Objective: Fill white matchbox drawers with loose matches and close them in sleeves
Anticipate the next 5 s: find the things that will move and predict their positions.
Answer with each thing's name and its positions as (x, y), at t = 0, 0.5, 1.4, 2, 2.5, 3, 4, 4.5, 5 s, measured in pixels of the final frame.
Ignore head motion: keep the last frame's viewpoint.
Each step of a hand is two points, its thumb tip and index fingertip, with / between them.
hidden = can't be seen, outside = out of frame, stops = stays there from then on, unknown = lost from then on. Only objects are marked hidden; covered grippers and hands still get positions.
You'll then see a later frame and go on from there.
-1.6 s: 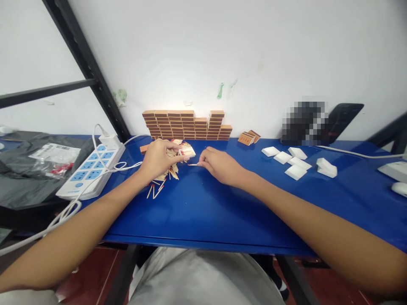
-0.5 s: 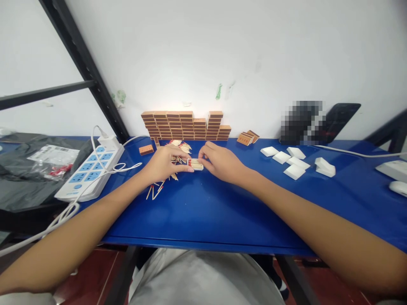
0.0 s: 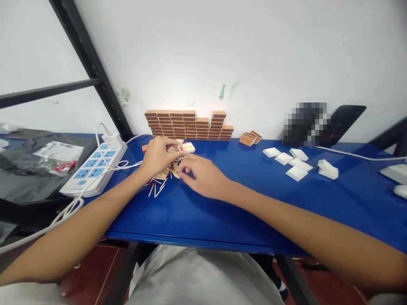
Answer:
white matchbox drawer: (187, 148) (186, 149) (190, 153) (191, 154) (193, 156) (195, 158) (204, 161) (201, 157) (185, 143)
small bunch of red-tipped matches: hidden (168, 193) (217, 165) (215, 164) (211, 167) (211, 163) (204, 152) (202, 153) hidden
left hand: (189, 152)/(182, 147) (189, 153)/(182, 148) (191, 158)/(185, 151) (192, 161)/(186, 153) (194, 162)/(187, 154) (194, 165)/(189, 156) (203, 168)/(198, 159) (201, 164)/(197, 155) (187, 145)/(180, 142)
right hand: (182, 174)/(180, 176) (174, 190)/(177, 191) (224, 166)/(230, 168) (224, 163)/(225, 167) (211, 165)/(215, 167) (212, 161)/(206, 159) (205, 148)/(206, 150) (205, 150)/(207, 152) (172, 174)/(183, 180)

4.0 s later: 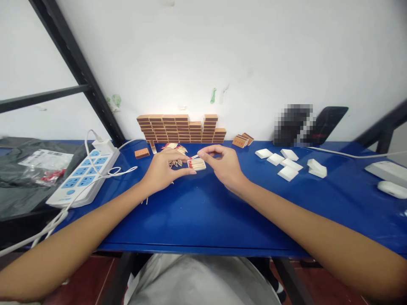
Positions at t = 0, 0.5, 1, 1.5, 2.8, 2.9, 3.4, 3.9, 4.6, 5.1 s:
white matchbox drawer: (197, 165) (194, 162) (178, 148) (187, 156) (198, 172) (198, 171) (198, 173) (197, 171) (190, 162) (195, 169)
left hand: (196, 173)/(191, 163) (195, 169)/(190, 159) (179, 150)/(173, 146) (189, 161)/(183, 152) (197, 180)/(194, 168) (197, 179)/(194, 168) (198, 181)/(195, 169) (197, 180)/(194, 168) (191, 168)/(184, 159) (196, 178)/(192, 166)
right hand: (197, 152)/(199, 154) (198, 154)/(200, 156) (166, 180)/(177, 185) (199, 182)/(203, 186) (203, 168)/(202, 171) (205, 167)/(203, 170) (204, 169)/(203, 171) (203, 171)/(201, 173) (205, 177)/(207, 179) (202, 168)/(202, 169)

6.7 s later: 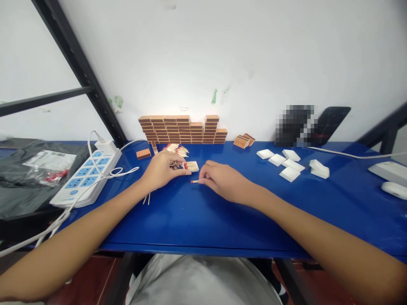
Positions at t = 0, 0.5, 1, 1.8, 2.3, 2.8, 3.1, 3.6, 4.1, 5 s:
white matchbox drawer: (191, 167) (197, 172) (197, 174) (198, 178) (198, 178) (198, 178) (199, 178) (193, 194) (191, 190) (200, 185)
small bunch of red-tipped matches: (195, 181) (197, 171) hidden hidden hidden hidden hidden hidden hidden hidden
small bunch of red-tipped matches: hidden hidden hidden hidden hidden hidden hidden hidden (188, 169) (203, 172)
left hand: (193, 174)/(187, 166) (197, 182)/(194, 171) (197, 183)/(194, 172) (197, 176)/(193, 177) (194, 172)/(193, 174) (191, 167)/(191, 169) (197, 186)/(193, 177) (185, 200)/(186, 194) (183, 196)/(184, 192) (196, 192)/(196, 186)
right hand: (201, 179)/(203, 182) (203, 171)/(202, 172) (203, 173)/(202, 174) (202, 175)/(204, 177) (204, 171)/(204, 172) (203, 170)/(204, 171) (206, 159)/(207, 161) (181, 170)/(183, 172) (192, 171)/(196, 173) (212, 171)/(211, 174)

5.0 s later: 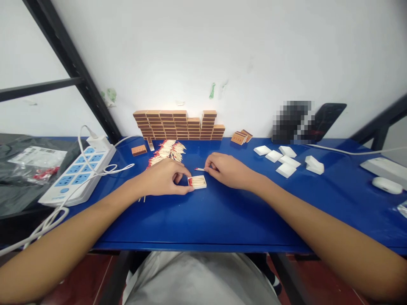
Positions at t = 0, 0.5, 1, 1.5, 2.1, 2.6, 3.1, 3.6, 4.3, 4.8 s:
white matchbox drawer: (197, 182) (197, 182) (197, 182) (196, 181) (196, 180) (195, 179) (194, 173) (189, 162) stops
orange matchbox sleeve: (238, 139) (238, 139) (238, 139) (238, 139) (237, 139) (237, 139) (233, 145) (210, 161) (207, 160) (208, 158)
small bunch of red-tipped matches: (200, 169) (200, 169) (197, 178) hidden hidden hidden hidden hidden hidden hidden
left hand: (192, 190)/(192, 183) (192, 191)/(192, 182) (193, 190)/(190, 184) (194, 188)/(194, 180) (195, 188)/(193, 178) (194, 186)/(192, 177) (194, 181)/(190, 173) (189, 168)/(185, 163) (190, 171)/(188, 165) (189, 166)/(186, 161)
right hand: (209, 168)/(209, 171) (207, 168)/(208, 172) (203, 177)/(203, 179) (203, 174)/(201, 175) (224, 146)/(224, 148) (238, 141)/(240, 136) (230, 147)/(235, 144) (211, 170)/(207, 158) (209, 168)/(206, 156) (208, 167)/(207, 155)

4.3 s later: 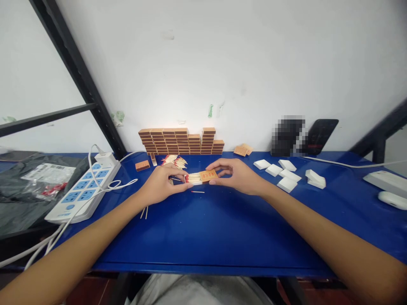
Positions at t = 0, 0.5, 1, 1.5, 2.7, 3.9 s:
orange matchbox sleeve: (208, 175) (208, 174) (202, 179) (195, 192) (192, 132) (193, 132)
left hand: (192, 186)/(189, 179) (191, 181)/(188, 176) (194, 190)/(191, 179) (195, 210)/(188, 190) (193, 184)/(193, 179) (143, 123)/(144, 135)
right hand: (210, 184)/(207, 171) (209, 183)/(208, 170) (204, 190)/(202, 174) (200, 204)/(194, 186) (192, 136)/(194, 136) (218, 125)/(216, 133)

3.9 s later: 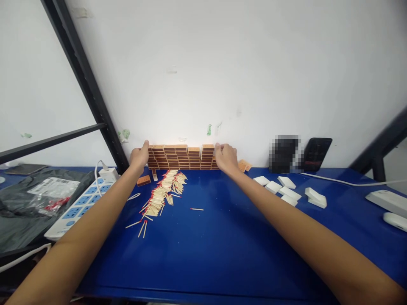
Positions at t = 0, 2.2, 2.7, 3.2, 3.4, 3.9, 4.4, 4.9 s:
right hand: (217, 143)/(216, 150) (205, 143)/(202, 153) unknown

